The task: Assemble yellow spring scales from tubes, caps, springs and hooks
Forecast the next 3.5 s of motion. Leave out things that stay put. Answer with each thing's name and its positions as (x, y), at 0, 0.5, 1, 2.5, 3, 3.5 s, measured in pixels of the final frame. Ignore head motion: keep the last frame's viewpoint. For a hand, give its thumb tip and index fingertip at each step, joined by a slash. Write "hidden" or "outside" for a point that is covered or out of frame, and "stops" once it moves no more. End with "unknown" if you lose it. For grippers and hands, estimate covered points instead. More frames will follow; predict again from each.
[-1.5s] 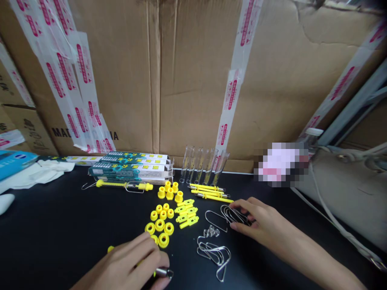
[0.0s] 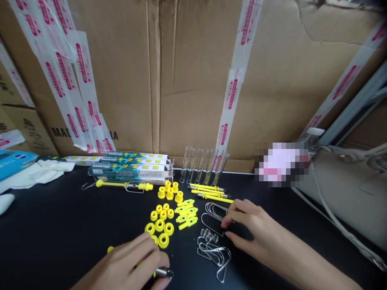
yellow plunger rod with metal spring: (142, 263) (142, 263) (142, 263) hidden (176, 235) (212, 194)
right hand: (231, 231)/(223, 230) (229, 231)/(225, 239) (226, 228)/(219, 226) unknown

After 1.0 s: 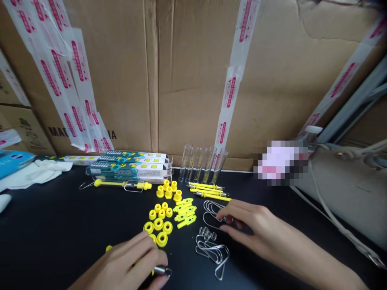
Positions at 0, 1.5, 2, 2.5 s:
yellow plunger rod with metal spring: (140, 262) hidden (174, 234) (210, 192)

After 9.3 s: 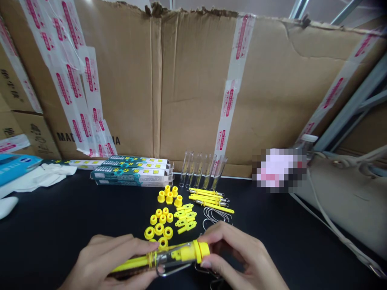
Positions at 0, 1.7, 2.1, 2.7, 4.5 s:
small yellow adjusting nut: (204, 251) (205, 249) (204, 248) (207, 248) (169, 209)
right hand: (198, 259)/(202, 255) (196, 264)/(198, 245) (200, 256)/(202, 243) (205, 250)/(209, 251) (175, 205)/(166, 204)

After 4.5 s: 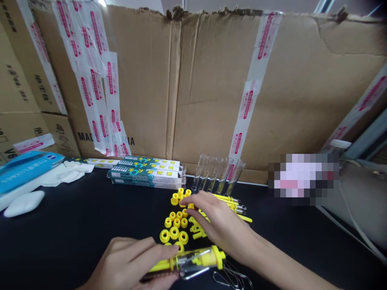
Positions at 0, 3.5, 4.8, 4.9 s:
yellow spring scale with clear tube: hidden (167, 237) (170, 257) (170, 258)
U-shaped wire handle: hidden (197, 246) (226, 267) (228, 266)
yellow flanged end cap: hidden (207, 243) (217, 252) (217, 251)
right hand: (191, 209)/(181, 207) (214, 248)/(217, 267) (215, 257)/(225, 289) (210, 257)/outside

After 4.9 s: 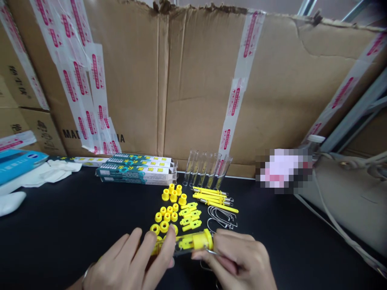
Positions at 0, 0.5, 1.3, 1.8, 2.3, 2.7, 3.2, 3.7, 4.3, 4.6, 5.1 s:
yellow spring scale with clear tube: (158, 249) (147, 223) (147, 223) (148, 222) (149, 224) (154, 228) (162, 229) (156, 227) (149, 271) (153, 282) (150, 283)
U-shaped wire handle: (213, 252) (244, 212) (232, 204) (232, 202) (237, 225) hidden hidden hidden hidden hidden hidden
yellow flanged end cap: (203, 240) (183, 208) (180, 209) (181, 211) (183, 214) (187, 221) (206, 229) (216, 217) (204, 236) (230, 217) (217, 225)
small metal coil spring: hidden hidden hidden hidden hidden hidden hidden (205, 217) (202, 233) (200, 241) (200, 242)
left hand: (167, 257)/(173, 231) (155, 225)/(157, 208) (149, 225)/(155, 212) (151, 225)/(157, 211) (151, 228)/(158, 215) (155, 233)/(161, 216) (155, 230)/(167, 216) (154, 230)/(161, 220) (165, 242)/(167, 239) (172, 252)/(169, 254) (163, 248)/(163, 262)
right hand: (196, 246)/(229, 281) (224, 213)/(266, 232) (224, 212)/(225, 206) (231, 199)/(225, 196) (243, 216)/(219, 221) (212, 225)/(204, 213) (201, 233)/(195, 222) (213, 220)/(207, 211) (201, 237)/(197, 232) (221, 217)/(219, 225) (202, 244)/(198, 242)

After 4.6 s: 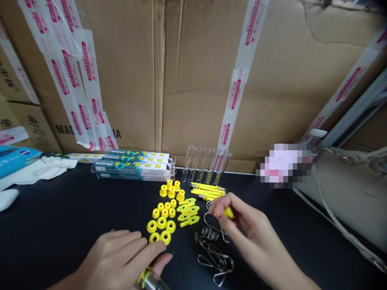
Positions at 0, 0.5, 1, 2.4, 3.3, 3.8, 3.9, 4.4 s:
yellow flanged end cap: (227, 213) (215, 221) (235, 217) (230, 224) (227, 219) (222, 207) (218, 207) (193, 190)
small metal coil spring: (197, 238) (197, 238) (217, 225) (209, 230) (209, 232) hidden hidden hidden
left hand: (167, 250)/(165, 251) (159, 245)/(159, 260) (158, 245)/(158, 261) (155, 243)/(154, 264) (155, 243)/(150, 266) (155, 243)/(157, 258) (155, 244)/(157, 259) (152, 241)/(151, 260)
right hand: (219, 213)/(216, 221) (199, 240)/(195, 238) (214, 220)/(217, 229) (210, 225)/(210, 233) (218, 233)/(211, 219) (219, 206)/(210, 202) (216, 208)/(208, 205) (194, 189)/(188, 186)

